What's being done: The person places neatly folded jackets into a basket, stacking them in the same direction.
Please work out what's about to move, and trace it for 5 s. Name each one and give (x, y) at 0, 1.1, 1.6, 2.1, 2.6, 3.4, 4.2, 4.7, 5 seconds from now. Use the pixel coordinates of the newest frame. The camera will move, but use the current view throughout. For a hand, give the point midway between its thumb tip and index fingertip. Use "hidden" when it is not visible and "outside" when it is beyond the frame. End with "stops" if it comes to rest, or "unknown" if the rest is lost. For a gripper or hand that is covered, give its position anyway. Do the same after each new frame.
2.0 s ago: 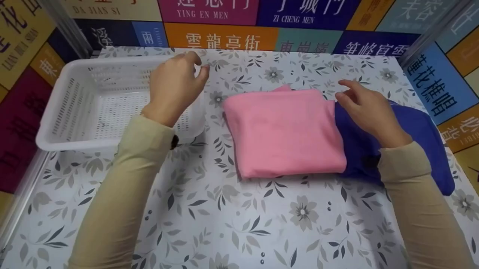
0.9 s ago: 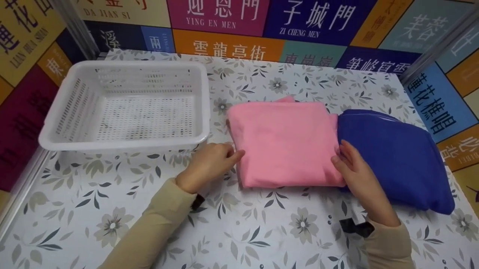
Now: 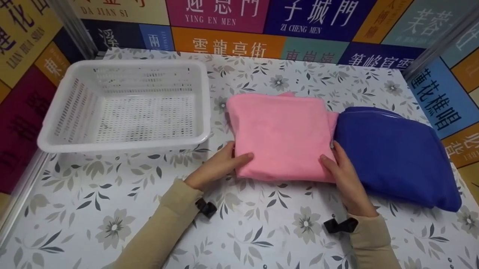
folded pink jacket: (283, 137) (283, 137) (281, 136) (277, 129) (280, 122) (288, 108) (281, 96) (271, 87) (262, 82)
left hand: (253, 147) (244, 137) (240, 135) (238, 131) (241, 130) (245, 119) (233, 103) (217, 96) (208, 92)
right hand: (332, 144) (331, 144) (322, 148) (316, 140) (321, 131) (337, 120) (334, 108) (327, 101) (323, 101)

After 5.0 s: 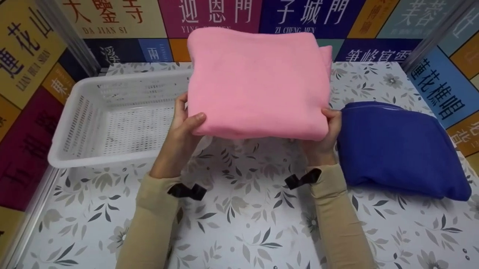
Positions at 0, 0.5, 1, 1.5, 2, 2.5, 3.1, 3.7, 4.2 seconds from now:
folded pink jacket: (258, 85) (236, 79) (216, 81) (200, 82) (180, 80) (160, 84) (142, 94) (135, 100) (134, 105)
left hand: (206, 99) (182, 95) (162, 92) (146, 93) (128, 93) (108, 96) (96, 104) (89, 108) (87, 117)
right hand: (319, 99) (303, 87) (287, 83) (271, 83) (256, 86) (238, 89) (220, 95) (210, 97) (202, 100)

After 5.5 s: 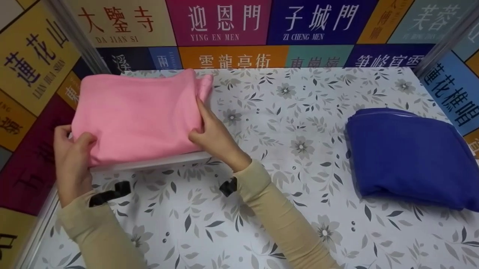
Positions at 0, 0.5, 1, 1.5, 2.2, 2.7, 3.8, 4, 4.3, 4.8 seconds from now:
folded pink jacket: (140, 118) (140, 120) (141, 121) (143, 121) (144, 124) (145, 124) (150, 124) stops
left hand: (94, 128) (97, 129) (99, 129) (100, 128) (99, 127) (110, 135) (120, 143) (121, 143) (122, 139) (133, 128)
right hand: (200, 110) (199, 114) (198, 116) (196, 117) (190, 130) (193, 130) (196, 134) (197, 138) (196, 138) (195, 134)

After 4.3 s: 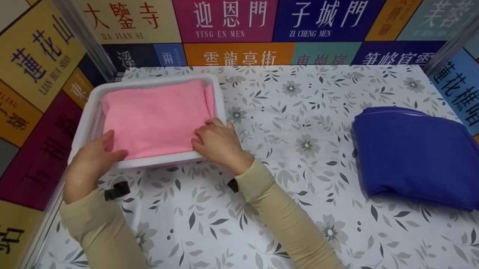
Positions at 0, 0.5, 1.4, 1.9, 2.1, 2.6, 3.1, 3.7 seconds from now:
left hand: (127, 136) (138, 125) (163, 117) (184, 114) (213, 127) (264, 140) (296, 139) (325, 138)
right hand: (201, 136) (200, 131) (216, 115) (252, 120) (269, 122) (306, 126) (340, 117) (399, 113)

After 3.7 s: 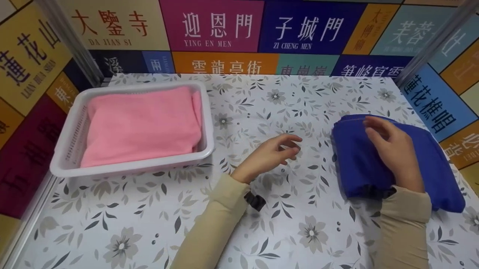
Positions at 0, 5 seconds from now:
folded blue jacket: (394, 162) (334, 140)
right hand: (371, 119) (380, 144)

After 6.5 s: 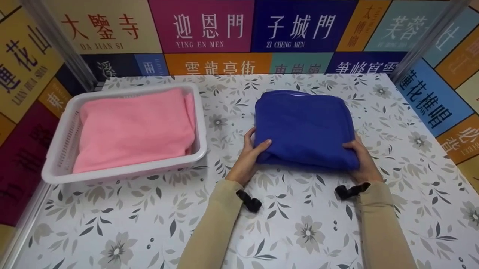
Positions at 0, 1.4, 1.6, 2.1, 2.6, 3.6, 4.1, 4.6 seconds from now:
folded blue jacket: (305, 130) (284, 127) (284, 126) (284, 122) (281, 115) (258, 100) (236, 99) (208, 99)
left hand: (267, 130) (248, 131) (247, 130) (240, 125) (234, 119) (206, 106) (182, 98) (153, 98)
right hand: (348, 130) (327, 121) (326, 121) (328, 118) (329, 111) (315, 101) (295, 105) (271, 107)

